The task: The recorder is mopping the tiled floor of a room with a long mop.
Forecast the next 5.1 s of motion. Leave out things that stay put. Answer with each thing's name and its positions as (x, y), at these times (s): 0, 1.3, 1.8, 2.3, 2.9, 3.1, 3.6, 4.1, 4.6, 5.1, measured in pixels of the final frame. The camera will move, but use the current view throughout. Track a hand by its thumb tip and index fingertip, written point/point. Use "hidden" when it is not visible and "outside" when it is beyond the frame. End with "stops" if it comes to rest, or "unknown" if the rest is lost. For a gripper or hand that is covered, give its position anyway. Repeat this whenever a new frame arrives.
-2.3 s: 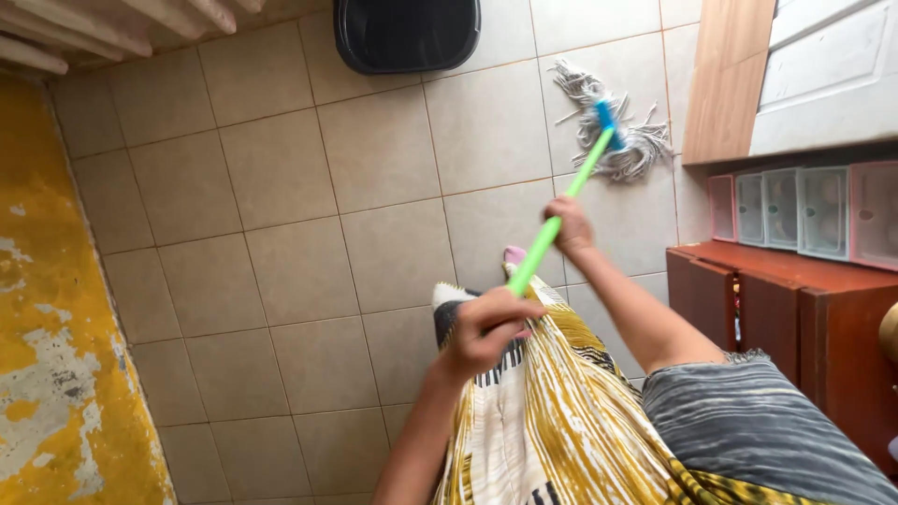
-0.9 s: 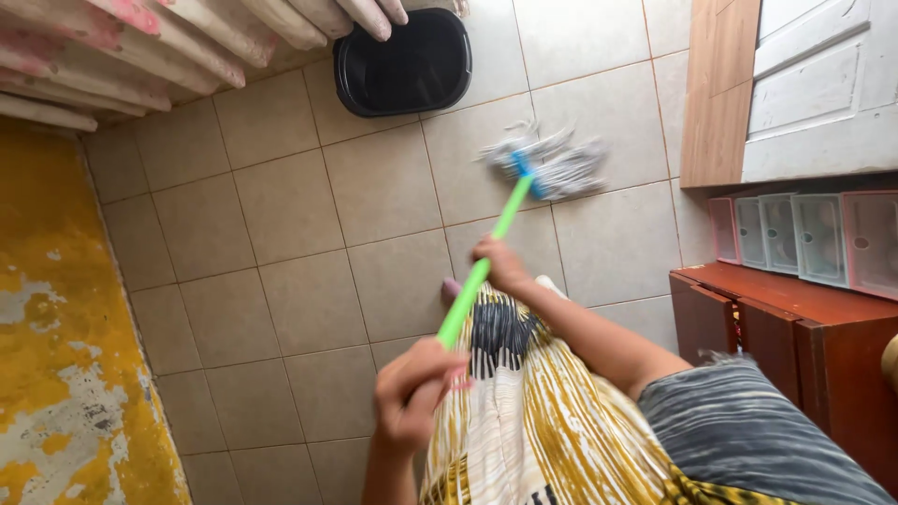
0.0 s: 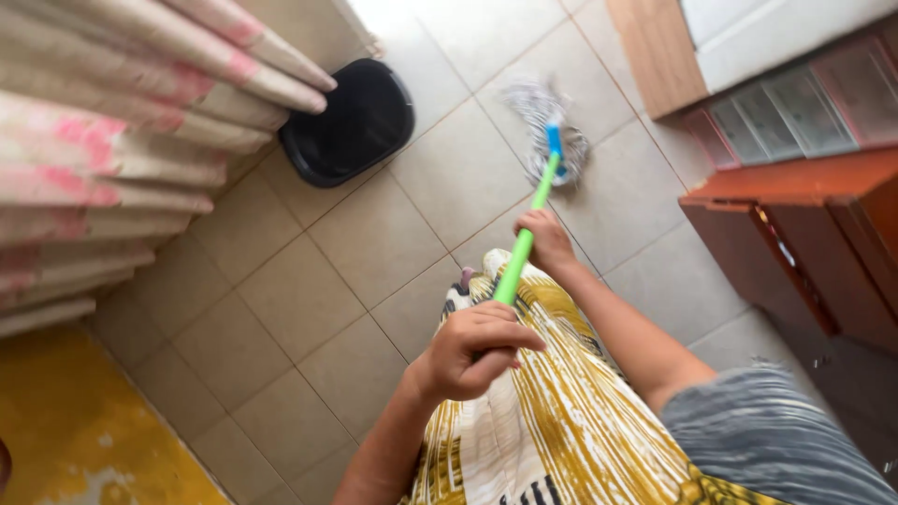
string mop with green handle: (542, 194) outside outside outside outside outside outside outside (462, 17) outside
left hand: (504, 347)/(535, 342) outside outside outside outside outside outside outside outside outside
right hand: (523, 235)/(519, 233) (452, 50)/(454, 52) (415, 49)/(411, 48) outside/(519, 12) (466, 32)/(480, 30) outside (487, 81)/(488, 90) (423, 93)/(422, 88) (479, 115)/(476, 114) (537, 46)/(532, 68)

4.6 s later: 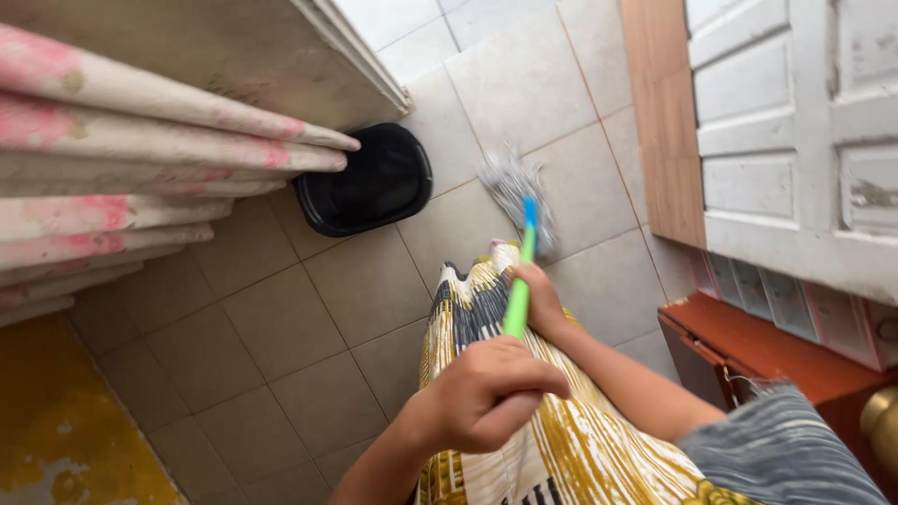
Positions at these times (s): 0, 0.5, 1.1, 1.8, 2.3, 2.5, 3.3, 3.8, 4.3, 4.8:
string mop with green handle: (526, 255) (596, 208) (462, 302) (438, 430) (499, 411) (427, 464) (565, 397) outside outside (285, 475)
left hand: (525, 388)/(554, 389) (582, 337)/(606, 341) outside outside outside outside outside outside outside outside
right hand: (513, 283)/(511, 282) (580, 219)/(571, 235) (447, 317)/(446, 317) (449, 424)/(447, 413) (499, 392)/(498, 390) (451, 440)/(447, 438) (578, 375)/(572, 373) outside (421, 462)/(416, 462) (348, 428)/(339, 429)

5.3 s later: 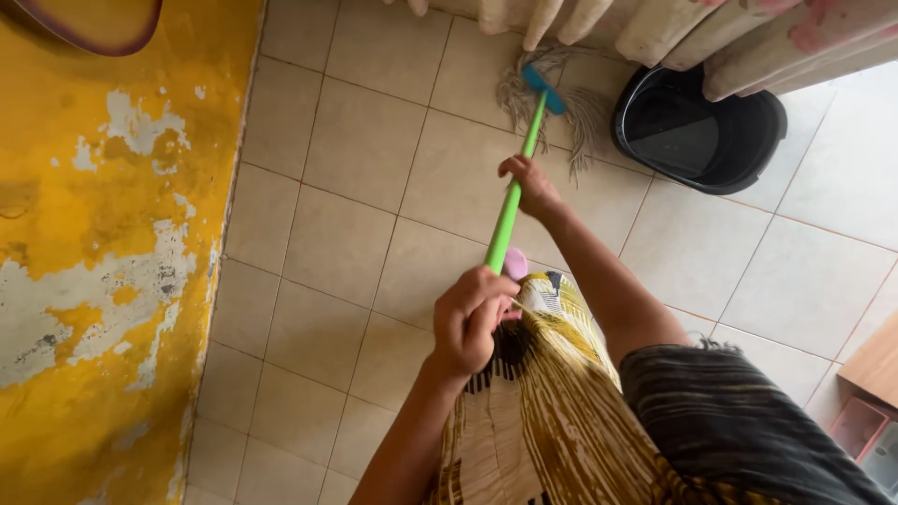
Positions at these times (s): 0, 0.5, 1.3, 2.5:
string mop with green handle: (528, 151) (487, 209) (320, 232) (194, 236)
left hand: (494, 288)/(513, 292) (457, 336)/(488, 331) (219, 343)/(237, 342) (101, 356)/(97, 352)
right hand: (507, 188)/(505, 175) (461, 255)/(462, 244) (336, 263)/(349, 265) (257, 280)/(256, 272)

